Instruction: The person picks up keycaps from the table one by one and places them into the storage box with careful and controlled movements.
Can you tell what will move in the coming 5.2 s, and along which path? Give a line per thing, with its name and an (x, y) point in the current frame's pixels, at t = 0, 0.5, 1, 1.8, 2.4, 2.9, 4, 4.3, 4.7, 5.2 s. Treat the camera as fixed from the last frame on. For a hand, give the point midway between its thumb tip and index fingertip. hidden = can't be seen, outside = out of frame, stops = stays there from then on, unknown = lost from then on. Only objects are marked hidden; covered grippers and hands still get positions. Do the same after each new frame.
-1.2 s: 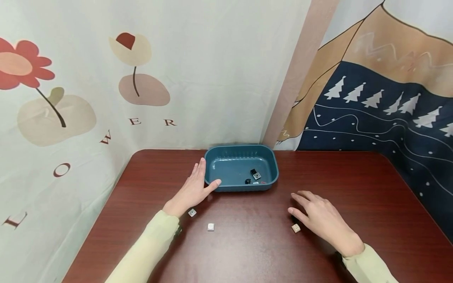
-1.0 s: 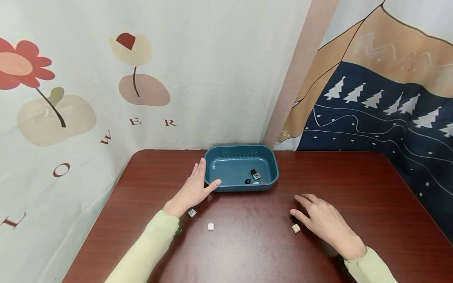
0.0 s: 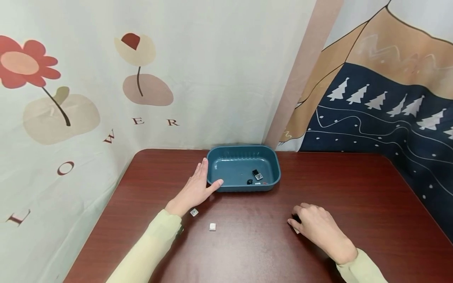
black keycap: (296, 218) (294, 217) (293, 211) (285, 191) (277, 173) (263, 168) hidden hidden (248, 172) (248, 172)
right hand: (287, 220) (286, 220) (284, 213) (276, 192) (269, 174) (254, 169) (238, 169) (240, 169) (241, 173) (241, 188)

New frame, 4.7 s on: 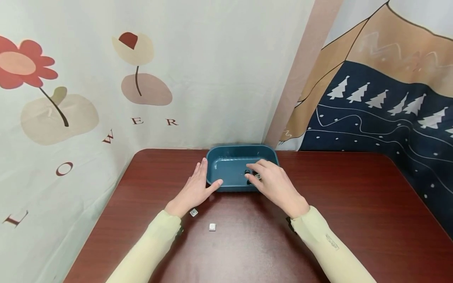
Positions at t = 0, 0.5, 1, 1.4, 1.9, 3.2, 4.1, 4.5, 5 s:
beige keycap: hidden hidden hidden hidden hidden (293, 227) (280, 196) (272, 182) (262, 169)
right hand: (240, 173) (240, 188) (251, 209) (265, 222) (276, 230) (285, 229) (271, 199) (263, 185) (253, 171)

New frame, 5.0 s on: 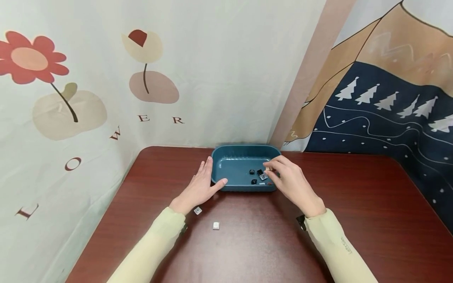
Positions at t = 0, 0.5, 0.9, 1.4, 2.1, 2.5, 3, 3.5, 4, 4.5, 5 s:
beige keycap: (268, 169) (263, 170) (261, 180) stops
white keycap: (197, 211) (197, 211) (197, 211) (197, 211) (197, 211) (198, 211) (199, 211) (200, 211) (202, 204) (215, 190) (220, 174)
right hand: (258, 171) (253, 170) (248, 170) (268, 171) (271, 177) unknown

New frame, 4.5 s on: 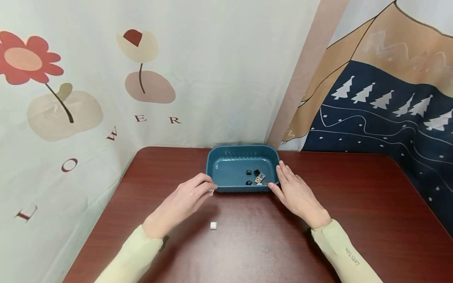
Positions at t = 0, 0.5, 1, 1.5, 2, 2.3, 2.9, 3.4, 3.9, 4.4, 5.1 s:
white keycap: (212, 190) (216, 174) (223, 171) (225, 172) (227, 168) stops
white keycap: (213, 225) (213, 225) (213, 225) (213, 225) (213, 225) (213, 225) (213, 225) (213, 225) hidden hidden (214, 207)
left hand: (208, 194) (214, 177) (220, 174) (222, 173) (216, 173) (212, 186) (216, 217) (216, 228) (211, 231) (207, 230) (208, 216)

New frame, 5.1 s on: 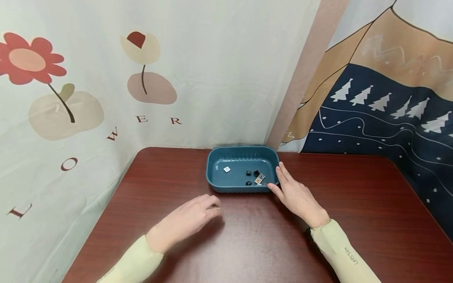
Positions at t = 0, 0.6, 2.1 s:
white keycap: (214, 207) (221, 184) hidden
left hand: (209, 216) (220, 191) (224, 174)

